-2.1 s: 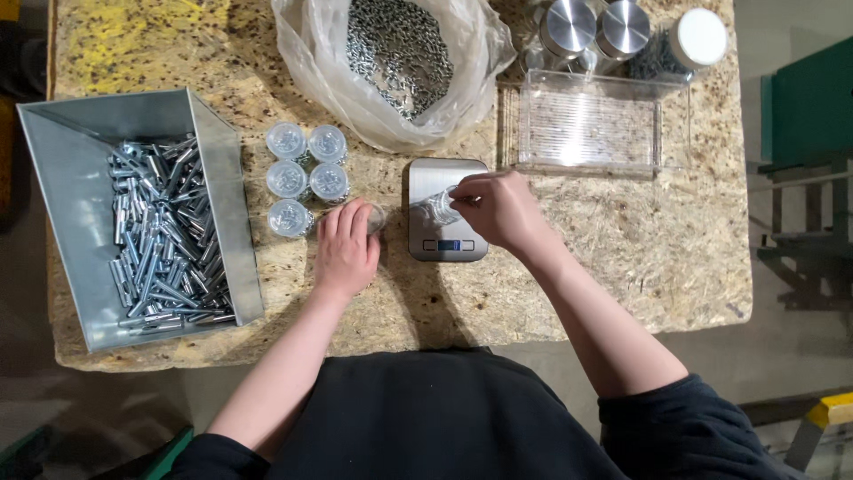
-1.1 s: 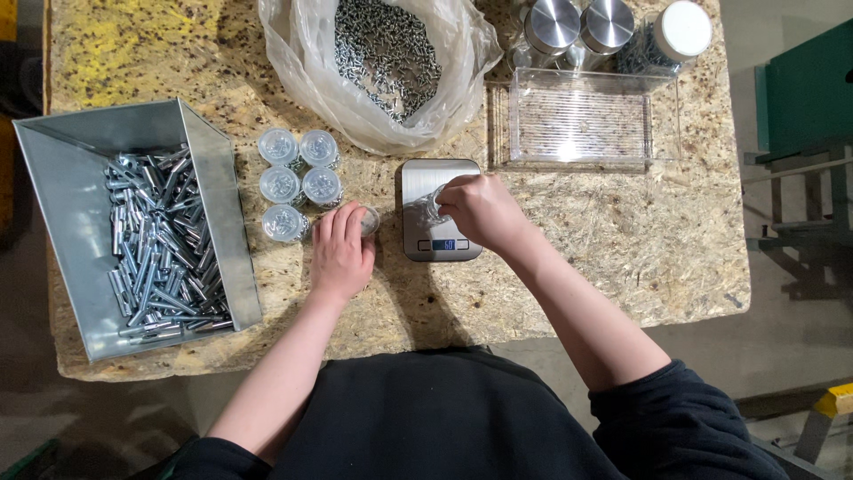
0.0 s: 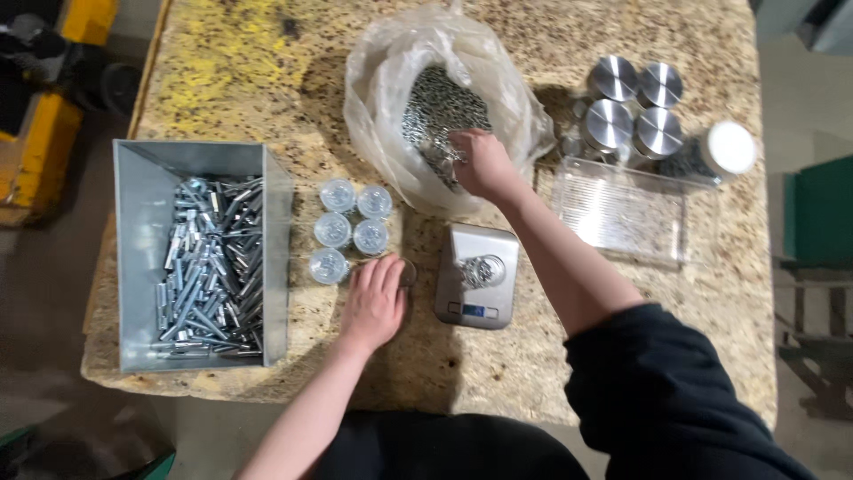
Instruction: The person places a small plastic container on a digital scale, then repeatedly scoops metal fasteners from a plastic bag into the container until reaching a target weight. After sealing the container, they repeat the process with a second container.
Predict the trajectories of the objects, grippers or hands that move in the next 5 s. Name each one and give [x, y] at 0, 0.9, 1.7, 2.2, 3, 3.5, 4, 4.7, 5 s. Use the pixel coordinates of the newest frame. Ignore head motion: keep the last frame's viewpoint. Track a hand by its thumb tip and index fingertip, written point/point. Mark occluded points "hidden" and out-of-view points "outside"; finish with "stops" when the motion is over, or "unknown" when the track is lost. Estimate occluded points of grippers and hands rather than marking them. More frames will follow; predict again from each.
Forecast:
pinch of small silver screws: hidden [435, 144] [484, 201] [477, 270] [478, 275] [479, 276] [482, 277] hidden hidden
right hand: [454, 163]/[449, 149] [436, 155]/[435, 153] [486, 191]/[477, 200] [477, 280]/[476, 280] [477, 284]/[479, 285] [487, 285]/[490, 291] [489, 284]/[489, 286] [490, 232]/[483, 227] [447, 169]/[433, 141]

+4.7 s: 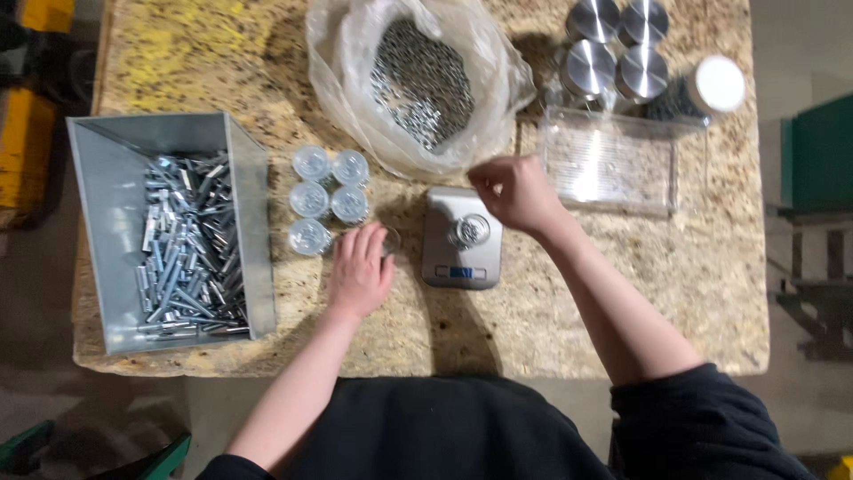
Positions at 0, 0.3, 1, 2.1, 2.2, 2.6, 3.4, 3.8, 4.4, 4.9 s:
pinch of small silver screws: hidden hidden [426, 122] [475, 226] [475, 228] [472, 230] hidden hidden hidden hidden
right hand: [472, 188]/[465, 184] [426, 129]/[409, 100] [441, 133]/[437, 137] [475, 232]/[472, 222] [478, 233]/[472, 224] [476, 237]/[470, 234] [440, 113]/[429, 84] [426, 79]/[426, 41] [450, 96]/[432, 94] [451, 101]/[440, 114]

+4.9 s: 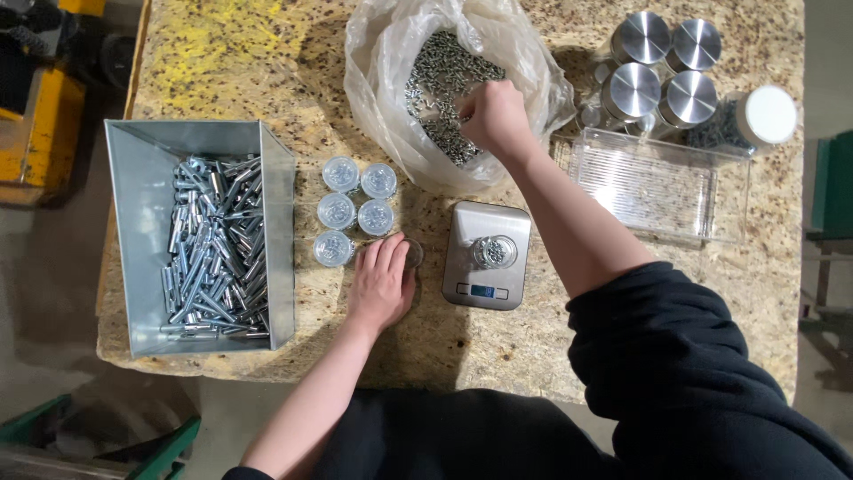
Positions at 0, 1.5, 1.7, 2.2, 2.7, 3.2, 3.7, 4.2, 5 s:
pinch of small silver screws: [465, 117] [501, 247] [500, 248] [498, 250] [499, 254] [502, 254] hidden hidden hidden
right hand: [485, 119]/[474, 132] [493, 256]/[485, 246] [498, 256]/[488, 248] [499, 260]/[493, 256] [496, 261]/[493, 256] [506, 263]/[503, 262] [461, 243]/[454, 245] [484, 243]/[484, 239] [466, 165]/[463, 145]

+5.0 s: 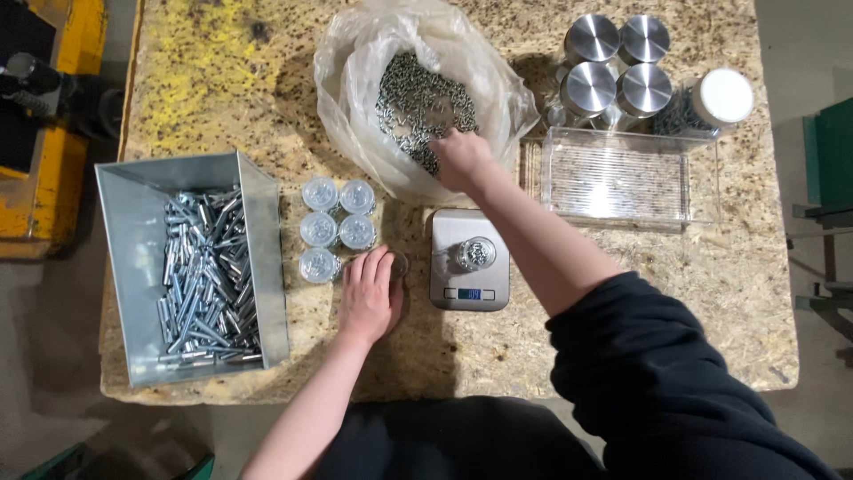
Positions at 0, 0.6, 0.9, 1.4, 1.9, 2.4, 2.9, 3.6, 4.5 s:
pinch of small silver screws: hidden [436, 149] [445, 141] [467, 166] [481, 258] [476, 257] [482, 257] hidden hidden
right hand: [443, 176]/[438, 158] [447, 167]/[444, 169] [458, 159]/[451, 162] [478, 173]/[454, 177] [479, 264]/[470, 259] [474, 265]/[472, 262] [478, 266]/[475, 265] [446, 155]/[409, 150] [439, 182]/[437, 181]

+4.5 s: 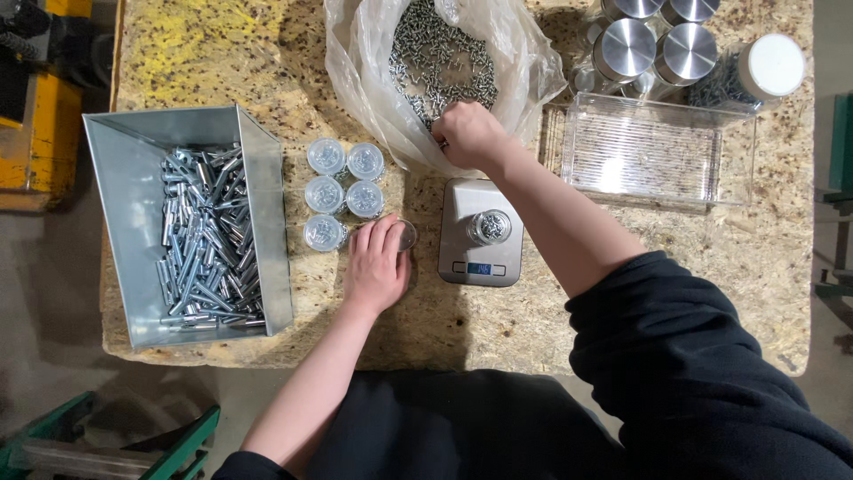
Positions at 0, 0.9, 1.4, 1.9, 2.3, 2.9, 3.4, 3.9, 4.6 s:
pinch of small silver screws: [441, 139] [475, 106] [497, 202] [491, 222] [493, 226] hidden hidden hidden hidden
right hand: [454, 148]/[451, 146] [468, 113]/[459, 110] [495, 207]/[489, 197] [490, 231]/[486, 227] [490, 234]/[487, 229] [489, 287]/[494, 274] [505, 251]/[507, 242] [481, 157]/[478, 141] [450, 139]/[430, 136]

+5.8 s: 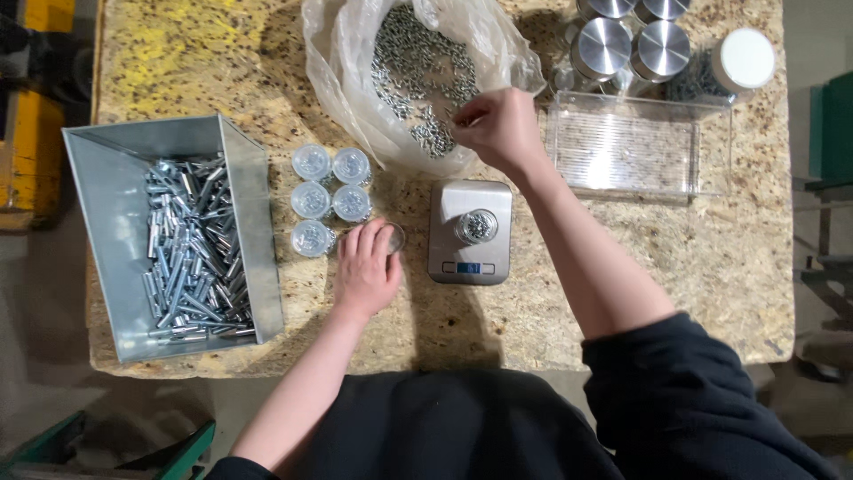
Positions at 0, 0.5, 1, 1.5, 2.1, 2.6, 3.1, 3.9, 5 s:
pinch of small silver screws: [467, 121] [482, 225] [476, 229] [476, 228] hidden hidden hidden hidden hidden
pinch of small silver screws: hidden hidden hidden hidden hidden hidden [428, 137] [484, 225] [480, 224]
right hand: [469, 128]/[454, 124] [479, 236]/[470, 229] [480, 236]/[477, 237] [473, 233]/[477, 233] [452, 128]/[458, 151] [441, 136]/[429, 155] [441, 138]/[441, 142] [482, 229]/[479, 227] [487, 226]/[485, 234]

